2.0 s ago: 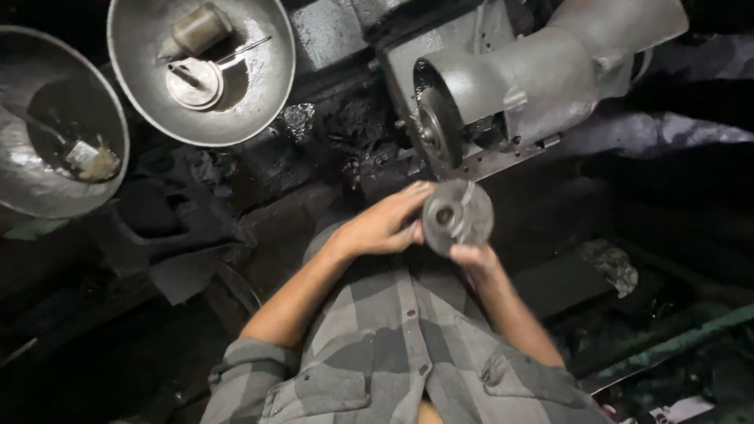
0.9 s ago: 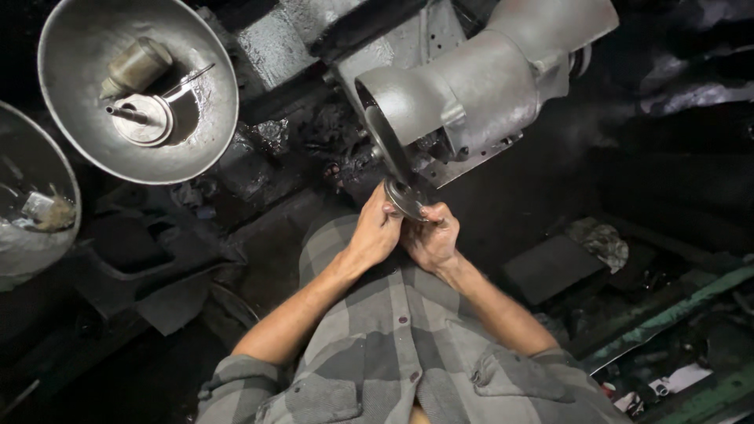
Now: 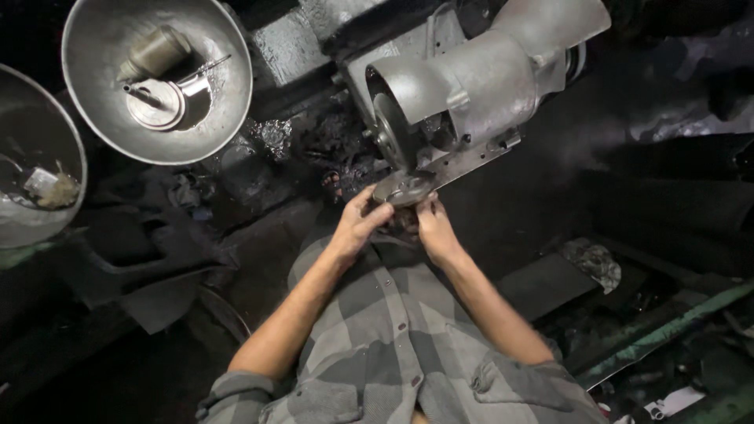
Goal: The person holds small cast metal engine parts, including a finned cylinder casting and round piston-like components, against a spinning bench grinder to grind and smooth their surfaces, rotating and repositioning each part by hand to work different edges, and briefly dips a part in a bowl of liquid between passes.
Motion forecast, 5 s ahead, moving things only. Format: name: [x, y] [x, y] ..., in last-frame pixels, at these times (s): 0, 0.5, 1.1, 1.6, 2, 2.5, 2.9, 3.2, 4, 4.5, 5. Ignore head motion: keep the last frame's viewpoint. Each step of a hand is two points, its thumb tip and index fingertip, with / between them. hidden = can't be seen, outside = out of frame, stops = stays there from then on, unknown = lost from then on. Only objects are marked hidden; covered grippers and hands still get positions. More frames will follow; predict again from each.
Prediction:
metal crankshaft with round disc flange: [405, 193] [414, 182] [406, 182] [402, 183] [409, 181] [427, 216] [425, 229] [417, 242] [401, 202] [382, 187] [391, 187]
left hand: [393, 208]/[395, 187] [404, 187]/[394, 181] [400, 187]/[374, 178] [403, 188]/[372, 180] [405, 185]/[378, 185] [403, 248]/[412, 194] [398, 262]/[411, 200] [386, 272]/[408, 206] [384, 226]/[388, 188] [373, 196]/[370, 177] [392, 186]/[388, 172]
right hand: [426, 192]/[403, 197] [434, 174]/[417, 188] [424, 175]/[402, 188] [428, 176]/[407, 188] [429, 169]/[411, 186] [432, 231]/[421, 210] [422, 243]/[421, 211] [417, 265]/[415, 211] [408, 215]/[401, 212] [392, 190]/[388, 209] [403, 189]/[398, 213]

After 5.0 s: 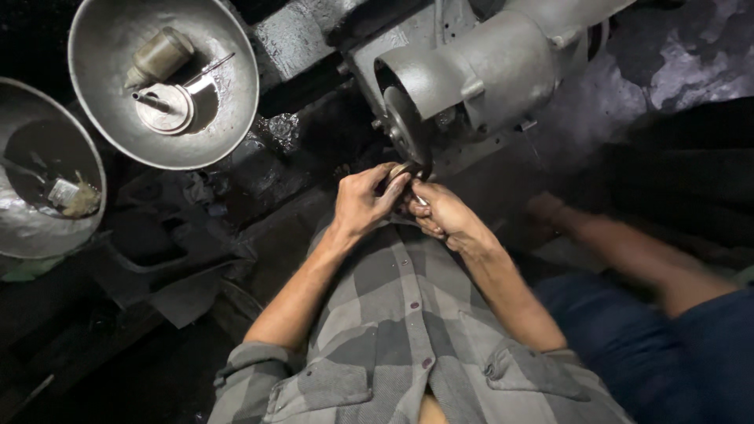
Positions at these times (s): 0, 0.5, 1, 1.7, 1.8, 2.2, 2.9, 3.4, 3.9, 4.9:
metal crankshaft with round disc flange: [405, 179] [405, 181] [396, 162] [401, 176] [405, 179] [405, 194] [400, 178] [404, 186] [438, 216] [471, 206]
left hand: [406, 178]/[402, 164] [400, 201]/[394, 180] [398, 172]/[392, 152] [408, 178]/[400, 170] [409, 180]/[403, 173] [403, 210]/[400, 183] [400, 185]/[396, 172] [403, 194]/[403, 178] [435, 243]/[446, 208] [469, 197]/[480, 186]
right hand: [417, 180]/[413, 204] [421, 183]/[415, 203] [406, 159]/[412, 179] [422, 176]/[417, 196] [422, 179]/[421, 203] [422, 196]/[416, 222] [418, 180]/[412, 202] [417, 188]/[410, 215] [438, 245]/[435, 223] [476, 225]/[459, 221]

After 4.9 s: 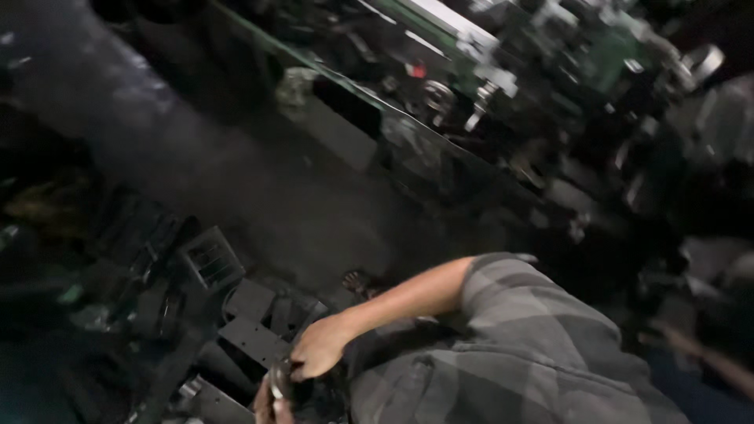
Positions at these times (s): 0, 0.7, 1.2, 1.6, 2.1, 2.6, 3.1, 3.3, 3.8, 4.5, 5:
metal crankshaft with round disc flange: [283, 379] outside outside outside outside outside outside outside outside outside outside
left hand: [274, 392]/[263, 369] outside outside outside outside outside outside outside outside outside outside
right hand: [293, 381]/[306, 369] outside [300, 413]/[319, 405] outside/[292, 415] outside outside outside outside outside outside outside

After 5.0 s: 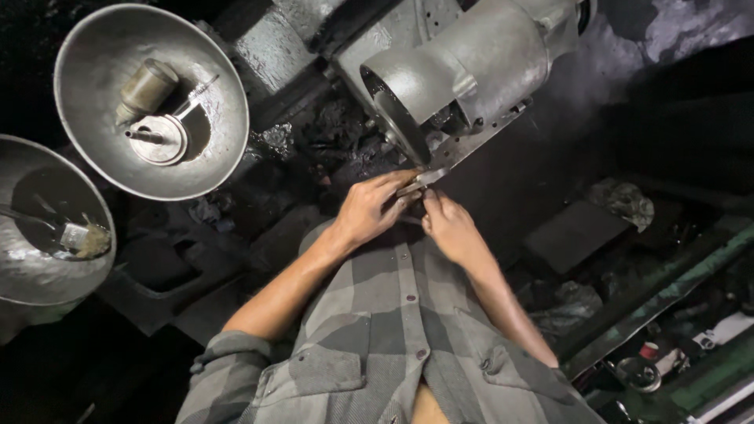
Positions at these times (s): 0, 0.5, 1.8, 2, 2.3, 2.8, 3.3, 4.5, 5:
metal crankshaft with round disc flange: [419, 184] [391, 179] [394, 170] [389, 175] [394, 177] [407, 174] [406, 189] [395, 175] [398, 168]
left hand: [412, 198]/[415, 176] [380, 188]/[381, 177] [374, 186]/[377, 182] [378, 193]/[375, 189] [385, 192]/[387, 180] [409, 173]/[404, 168] [390, 212]/[397, 185] [387, 193]/[385, 177] [396, 175]/[392, 161]
right hand: [432, 190]/[423, 208] [401, 183]/[392, 207] [390, 195]/[387, 201] [402, 185]/[387, 205] [408, 182]/[398, 207] [426, 176]/[416, 198] [425, 192]/[417, 220] [415, 181]/[407, 204] [417, 175]/[407, 197]

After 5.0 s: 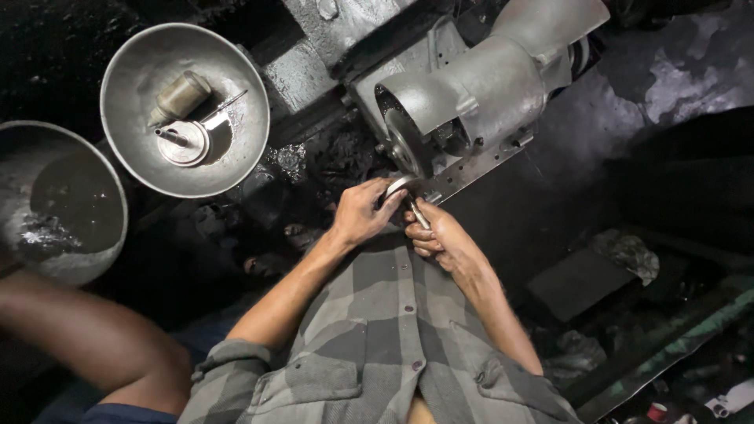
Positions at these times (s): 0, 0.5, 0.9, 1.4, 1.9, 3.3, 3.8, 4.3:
metal crankshaft with round disc flange: [404, 190] [419, 207] [394, 197] [408, 192] [393, 195] [443, 197] [430, 197] [406, 189]
left hand: [401, 194]/[398, 182] [405, 226]/[406, 198] [389, 209]/[389, 198] [416, 190]/[399, 188] [394, 199]/[389, 193] [426, 204]/[437, 184] [415, 190]/[431, 187] [394, 182]/[412, 176]
right hand: [421, 198]/[410, 219] [435, 211]/[421, 231] [414, 202]/[403, 223] [422, 198]/[413, 221] [413, 202]/[408, 224] [454, 195]/[454, 184] [440, 191]/[434, 189] [415, 183]/[409, 176]

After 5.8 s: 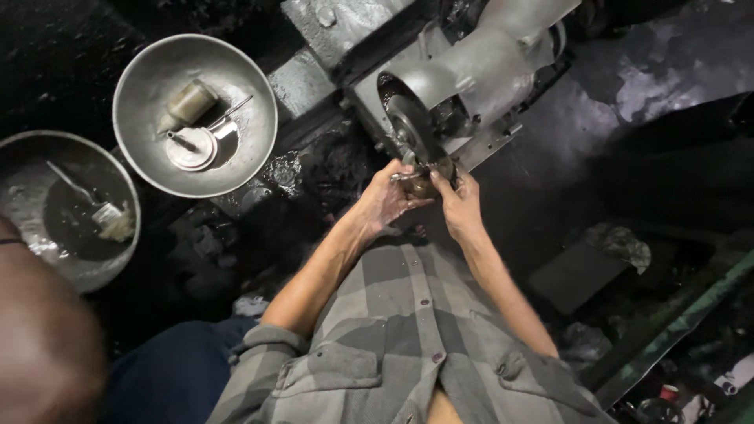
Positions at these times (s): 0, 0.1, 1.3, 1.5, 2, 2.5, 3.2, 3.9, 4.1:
metal crankshaft with round disc flange: [422, 180] [419, 179] [431, 178] [418, 167] [418, 177] [419, 177] [412, 160] [409, 162] [415, 178]
left hand: [409, 166]/[430, 170] [406, 167]/[427, 170] [408, 159]/[427, 170] [400, 147]/[416, 156] [405, 153]/[421, 164] [404, 149]/[419, 163] [397, 138]/[417, 156] [397, 143]/[416, 156] [400, 170]/[415, 174]
right hand: [435, 173]/[433, 166] [431, 173]/[428, 166] [438, 187]/[436, 167] [429, 178]/[430, 157] [428, 189]/[429, 166] [430, 192]/[432, 169] [425, 173]/[422, 153] [421, 168]/[420, 143] [428, 184]/[424, 162]

